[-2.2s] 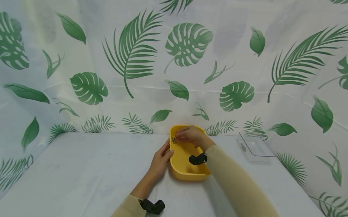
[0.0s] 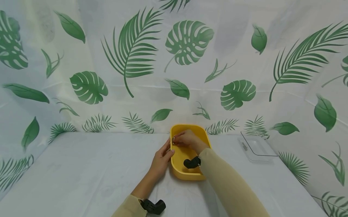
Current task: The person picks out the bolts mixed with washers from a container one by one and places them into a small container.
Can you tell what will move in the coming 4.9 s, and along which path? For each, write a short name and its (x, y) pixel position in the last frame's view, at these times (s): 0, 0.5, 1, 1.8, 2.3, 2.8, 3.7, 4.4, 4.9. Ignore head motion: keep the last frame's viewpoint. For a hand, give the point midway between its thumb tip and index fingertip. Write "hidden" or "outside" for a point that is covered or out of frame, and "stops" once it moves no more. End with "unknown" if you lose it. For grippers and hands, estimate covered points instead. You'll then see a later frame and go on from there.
small metal bolt: hidden (174, 138) (175, 137) (175, 136) (184, 133) (198, 132) (232, 130) (246, 135) (249, 138)
right hand: (179, 139) (180, 138) (179, 138) (180, 137) (189, 135) (203, 133) (238, 130) (252, 135) (255, 139)

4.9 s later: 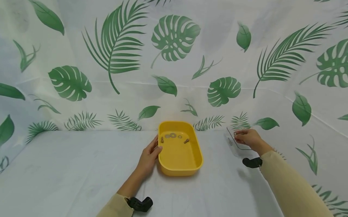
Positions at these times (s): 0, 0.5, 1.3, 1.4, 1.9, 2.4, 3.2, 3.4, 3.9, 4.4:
right hand: (240, 135) (239, 138) (240, 140) (240, 140) (239, 139) (230, 122) (186, 123) (178, 122) (173, 129) (170, 136)

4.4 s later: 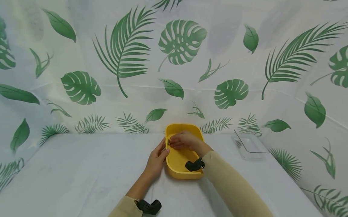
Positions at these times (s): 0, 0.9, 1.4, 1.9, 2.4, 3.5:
small metal bolt: (169, 142) (169, 142) (168, 142) (176, 137) (187, 133) (231, 133)
right hand: (177, 138) (174, 140) (175, 140) (182, 136) (193, 132) (235, 131)

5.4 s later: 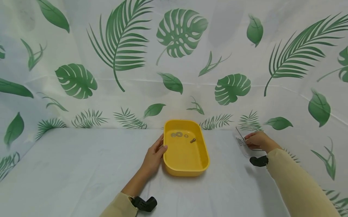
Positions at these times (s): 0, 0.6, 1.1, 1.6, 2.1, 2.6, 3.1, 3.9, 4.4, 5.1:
small metal bolt: (193, 140) (193, 140) (193, 140) (193, 140) (193, 140) (192, 140) (185, 141) (173, 144) (176, 158) (176, 160)
right hand: (250, 142) (251, 137) (239, 123) (214, 123) (199, 133) (195, 134) (190, 135) (181, 136) (180, 149) (181, 153)

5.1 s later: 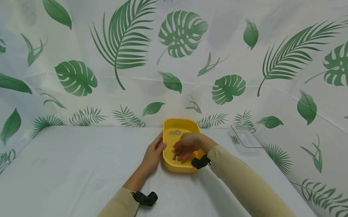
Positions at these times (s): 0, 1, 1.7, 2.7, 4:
small metal bolt: (175, 157) hidden (167, 136) (201, 126) (242, 131)
right hand: (180, 150) (172, 138) (173, 135) (208, 125) (245, 130)

